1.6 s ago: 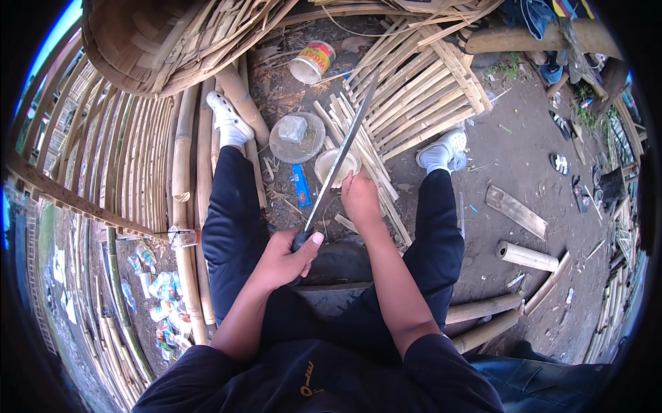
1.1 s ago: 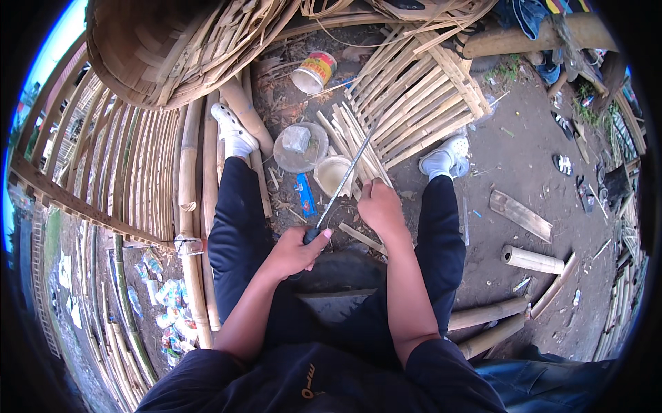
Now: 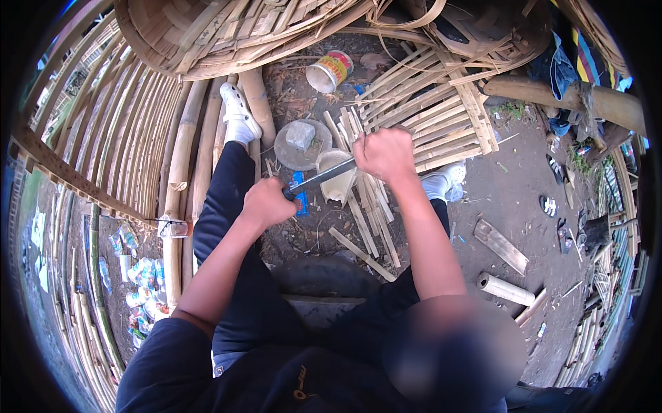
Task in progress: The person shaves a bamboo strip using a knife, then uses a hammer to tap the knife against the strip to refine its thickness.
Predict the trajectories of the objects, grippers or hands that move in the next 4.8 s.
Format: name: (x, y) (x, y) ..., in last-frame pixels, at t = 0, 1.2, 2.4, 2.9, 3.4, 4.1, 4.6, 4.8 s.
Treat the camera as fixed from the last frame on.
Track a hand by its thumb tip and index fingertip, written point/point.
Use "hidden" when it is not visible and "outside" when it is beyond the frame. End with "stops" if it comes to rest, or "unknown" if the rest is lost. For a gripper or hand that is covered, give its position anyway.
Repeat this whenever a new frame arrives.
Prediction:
long knife with black handle: (329, 173) (325, 170) (326, 163) (319, 164) (323, 154) (334, 153) (362, 185) (378, 175)
short split bamboo section: (335, 176) (336, 171) (336, 169) (332, 170) (334, 161) (336, 167) (352, 180) (357, 173)
left hand: (294, 203)/(283, 198) (278, 194)/(273, 182) (271, 176)/(262, 167) (266, 184)/(261, 176) (285, 180)/(274, 175) (288, 183)/(275, 171) (332, 237)/(328, 231) (340, 215)/(333, 196)
right hand: (361, 137)/(374, 154) (371, 141)/(374, 152) (374, 142)/(372, 154) (363, 136)/(363, 149) (341, 128)/(369, 137) (371, 155)/(377, 170) (347, 205)/(340, 213) (370, 205)/(370, 214)

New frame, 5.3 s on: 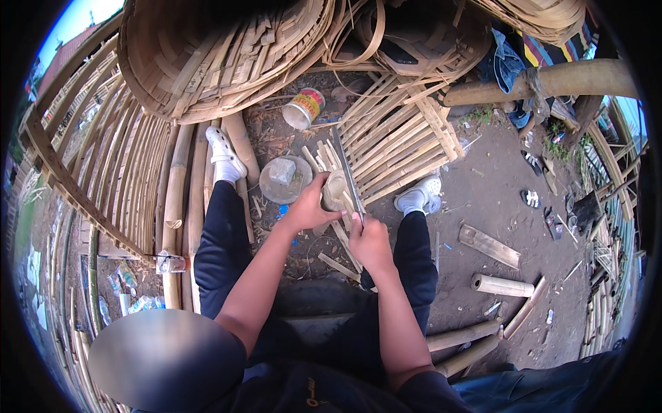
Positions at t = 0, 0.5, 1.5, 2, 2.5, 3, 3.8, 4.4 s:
long knife with black handle: (352, 191) (338, 187) (338, 202) (342, 203) (351, 185) (334, 203) (328, 225) (333, 228)
short split bamboo section: (335, 192) (324, 191) (322, 205) (317, 203) (322, 204) (323, 202) (306, 235) (309, 237)
left hand: (342, 213)/(331, 173) (332, 205)/(323, 175) (316, 202)/(316, 209) (319, 189)/(314, 193) (329, 184)/(323, 188) (312, 195)/(309, 201) (308, 181)/(293, 194) (299, 191)/(292, 200)
right hand: (356, 215)/(358, 228) (346, 216)/(348, 228) (341, 225)/(345, 237) (344, 215)/(349, 228) (357, 204)/(362, 220) (334, 219)/(341, 232) (348, 249)/(366, 259) (372, 248)/(375, 245)

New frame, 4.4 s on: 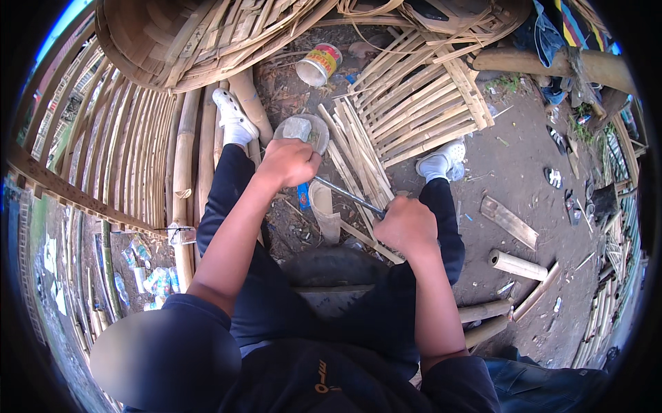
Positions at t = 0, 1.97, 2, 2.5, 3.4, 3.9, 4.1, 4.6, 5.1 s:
long knife with black handle: (350, 196) (357, 170) (357, 169) (354, 178) (368, 188) (353, 182) (338, 187) (330, 183) (341, 176)
short split bamboo section: (324, 206) (334, 180) (333, 178) (334, 184) (341, 193) (339, 187) (325, 183) (332, 172) (341, 171)
hammer with wooden handle: hidden hidden hidden hidden hidden (523, 354) (523, 354) (533, 374) (479, 247)
left hand: (312, 155)/(305, 164) (320, 131)/(312, 141) (323, 130)/(313, 142) (306, 165)/(301, 156) (271, 169)/(329, 131) (354, 225)/(342, 197) (357, 222)/(368, 227) (328, 201)/(338, 215) (335, 204)/(345, 216)
right hand: (392, 221)/(395, 217) (395, 196)/(399, 189) (397, 196)/(400, 189) (399, 203)/(401, 198) (391, 214)/(399, 211) (372, 231)/(387, 229) (352, 242)/(366, 220) (528, 375)/(564, 306) (452, 233)/(449, 235)

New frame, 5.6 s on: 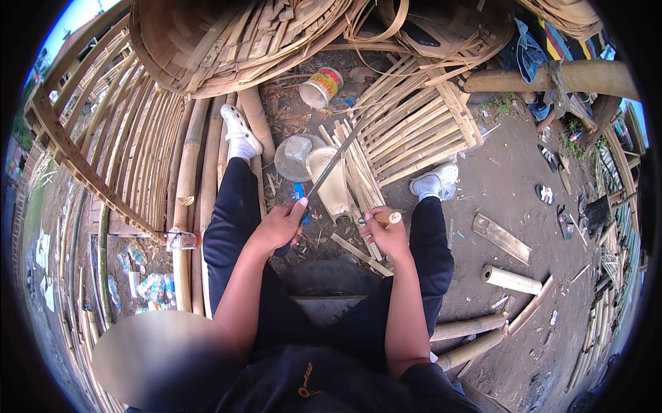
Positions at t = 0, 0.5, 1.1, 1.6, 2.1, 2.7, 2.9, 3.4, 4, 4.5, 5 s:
long knife with black handle: (327, 171) (314, 161) (303, 152) (316, 170) (317, 169) (321, 165) (322, 163) (309, 156) (318, 172) (319, 180) (328, 180)
short split bamboo section: (329, 181) (322, 176) (309, 171) (318, 180) (318, 180) (318, 181) (318, 180) (304, 177) (314, 181) (315, 182) (322, 181)
hammer with wooden handle: (379, 218) (375, 230) (381, 203) (384, 192) (381, 187) (392, 178) (458, 125) (371, 178) (510, 129) (364, 175) (508, 163)
left hand: (307, 200)/(305, 222) (292, 192)/(283, 212) (292, 196)/(276, 211) (282, 207)/(269, 205) (287, 207)/(268, 206) (280, 203)/(268, 198) (279, 204)/(268, 197) (269, 204)/(260, 197) (278, 214)/(268, 205) (278, 218)/(270, 210) (284, 221)/(276, 215)
right hand: (365, 217)/(370, 216) (380, 221)/(366, 230) (375, 225)/(379, 236) (372, 218)/(377, 230) (378, 216)/(372, 223) (396, 204)/(400, 211) (452, 169)/(453, 160) (377, 203)/(382, 215) (481, 169)/(461, 181) (371, 202)/(377, 216) (489, 189)/(462, 190)

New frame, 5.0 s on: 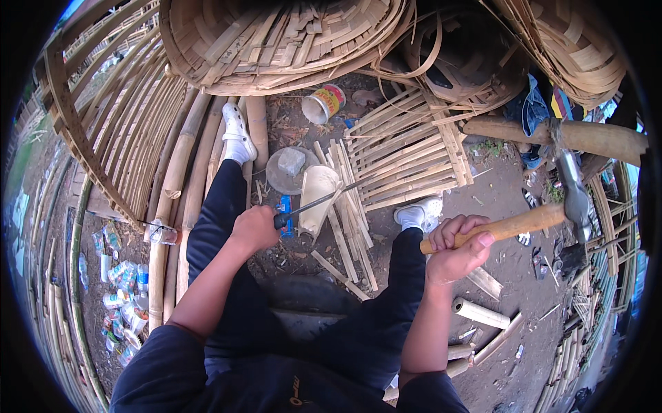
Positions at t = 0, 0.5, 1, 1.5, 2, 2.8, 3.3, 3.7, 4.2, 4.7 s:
long knife with black handle: (325, 198) (319, 198) (321, 198) (319, 210) (321, 193) (303, 184) (299, 181) (305, 184) (303, 188) (294, 187)
short split bamboo section: (319, 198) (311, 194) (316, 194) (320, 199) (328, 180) (307, 172) (303, 171) (307, 172) (306, 172) (289, 169)
hammer with wooden handle: (517, 224) (347, 238) (501, 251) (371, 220) (381, 230) (341, 182) (350, 177) (337, 187) (342, 179) (346, 176)
left hand: (275, 231)/(268, 224) (272, 234)/(265, 226) (274, 233)/(270, 227) (282, 240)/(278, 236) (292, 220)/(276, 214) (265, 207)/(258, 203) (263, 203)/(256, 197) (266, 205)/(260, 200) (264, 210)/(259, 203) (254, 212)/(247, 208)
right hand: (484, 234)/(458, 231) (351, 256)/(355, 269) (477, 253)/(451, 239) (369, 240)/(369, 259) (374, 249)/(366, 264) (349, 199)/(351, 213) (356, 198)/(358, 214) (345, 202)/(350, 214) (350, 198)/(354, 211) (351, 195)/(353, 210)

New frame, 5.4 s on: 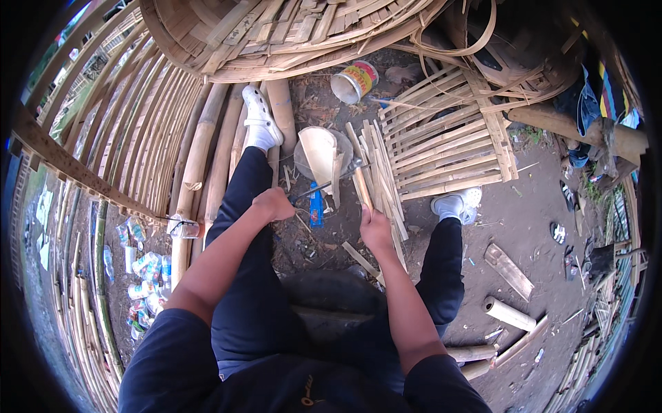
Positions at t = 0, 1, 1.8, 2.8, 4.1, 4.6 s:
long knife with black handle: (324, 186) (322, 186) (351, 188) (339, 200) (342, 209) (343, 211)
short split bamboo section: (322, 159) (313, 160) (352, 166) (339, 174) stops
hammer with wooden handle: (362, 191) (395, 226) (415, 238) (385, 191) (383, 211) (383, 207)
left hand: (283, 211)/(276, 206) (300, 220)/(295, 228) (327, 217)/(321, 226) (311, 224)/(296, 217) (311, 229)/(304, 222) (312, 235)/(305, 229)
right hand: (370, 204)/(372, 217) (394, 229)/(385, 249) (414, 241)/(406, 259) (392, 207)/(393, 227) (389, 226)/(393, 234) (389, 225)/(393, 234)

